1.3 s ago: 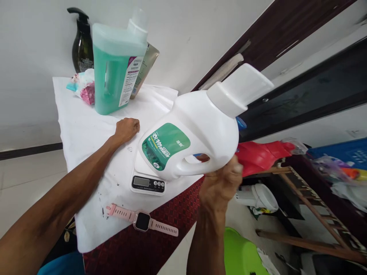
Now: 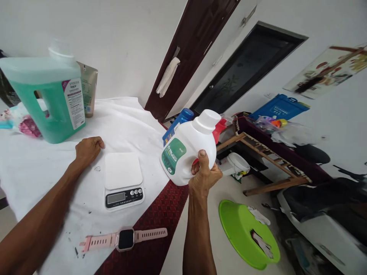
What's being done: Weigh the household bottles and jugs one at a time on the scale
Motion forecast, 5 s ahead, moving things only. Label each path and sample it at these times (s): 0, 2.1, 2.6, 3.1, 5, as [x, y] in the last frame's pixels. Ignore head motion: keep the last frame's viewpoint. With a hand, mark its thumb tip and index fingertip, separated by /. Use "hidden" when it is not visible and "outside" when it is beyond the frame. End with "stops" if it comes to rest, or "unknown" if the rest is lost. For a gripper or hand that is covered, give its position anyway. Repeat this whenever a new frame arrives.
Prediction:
translucent jug of green liquid: [50, 98] [9, 96] [106, 142] [115, 147] hidden
right hand: [200, 149]/[200, 167] [48, 70]/[61, 115] [160, 133]/[152, 163] [169, 144]/[151, 167] unknown

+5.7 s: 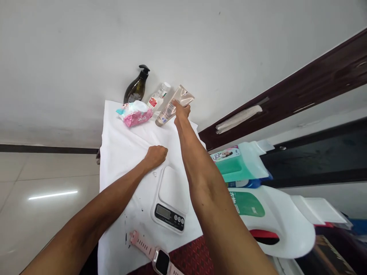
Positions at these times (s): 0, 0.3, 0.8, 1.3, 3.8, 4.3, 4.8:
beige squeeze tube: [175, 105] [185, 113] [223, 182] [249, 192] stops
pink and teal wet wipes pack: [135, 114] [135, 114] [135, 114] [135, 114] [135, 117] [137, 121] [185, 156]
right hand: [174, 101]/[181, 102] [188, 113]/[189, 115] [224, 186]/[228, 189] [216, 212]/[223, 199] [133, 122]/[147, 115] [130, 114]/[149, 113] [183, 161]/[190, 145]

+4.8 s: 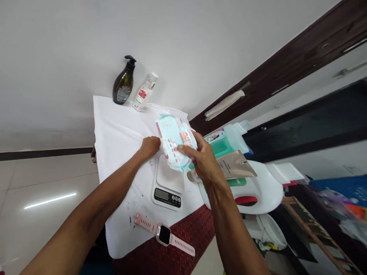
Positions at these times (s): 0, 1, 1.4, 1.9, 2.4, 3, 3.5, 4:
pink and teal wet wipes pack: [177, 141] [173, 173] [185, 133] [186, 137] stops
small clear bottle with white cap: [144, 92] [144, 92] [144, 92] [144, 92] [144, 94] [179, 120] [190, 163] [203, 142]
right hand: [176, 146]/[181, 131] [171, 173]/[181, 155] [185, 129]/[193, 125] [162, 113]/[176, 103] [143, 83]/[149, 79] [181, 112]/[185, 109] [197, 157]/[203, 152] [232, 168]/[235, 152]

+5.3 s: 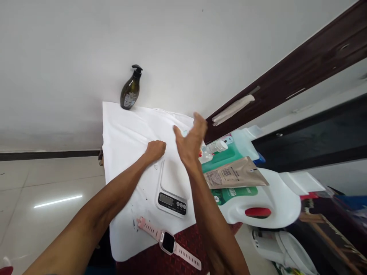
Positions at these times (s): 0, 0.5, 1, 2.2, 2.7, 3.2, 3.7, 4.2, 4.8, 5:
dark green pump bottle: [131, 90] [130, 93] [143, 99] [205, 170] [209, 176] [225, 192] [225, 189] stops
right hand: [176, 127]/[193, 111] [124, 72]/[137, 76] [146, 82]/[152, 88] [233, 170]/[235, 158] [227, 174]/[232, 170] [240, 190]/[248, 190] [243, 227]/[245, 226] outside [200, 203]/[196, 214] [201, 203]/[195, 207]

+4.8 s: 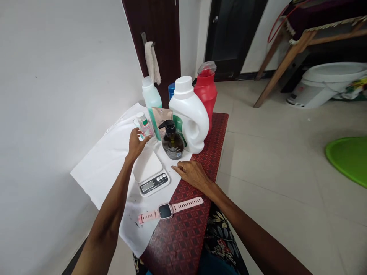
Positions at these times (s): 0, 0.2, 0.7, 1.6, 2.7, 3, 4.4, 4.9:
small clear bottle with white cap: [146, 128] [145, 127] [124, 132] [136, 151] [137, 150] [128, 148] [79, 142] [79, 142]
left hand: [150, 136]/[140, 130] [152, 135]/[143, 132] [137, 143]/[126, 138] [137, 161]/[129, 145] [145, 164]/[137, 154] [137, 163]/[129, 156] [148, 123]/[132, 118] [142, 129]/[130, 117]
right hand: [173, 166]/[180, 173] [175, 164]/[180, 169] [174, 164]/[179, 166] [174, 163]/[180, 167] [174, 164]/[179, 165] [174, 165]/[181, 167] [174, 163]/[179, 164] [175, 161]/[179, 163]

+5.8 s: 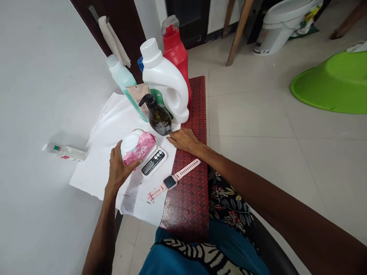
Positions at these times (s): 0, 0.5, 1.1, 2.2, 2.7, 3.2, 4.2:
pink and teal wet wipes pack: [138, 147] [137, 149] [89, 142] stops
dark green pump bottle: [158, 118] [158, 118] [158, 118] [158, 117] [119, 135] [127, 142] [92, 161]
left hand: [141, 160]/[122, 141] [135, 157]/[111, 139] [95, 143]/[82, 147] [164, 109]/[153, 110] [121, 128]/[111, 126] [133, 140]/[119, 134] [104, 161]/[88, 164]

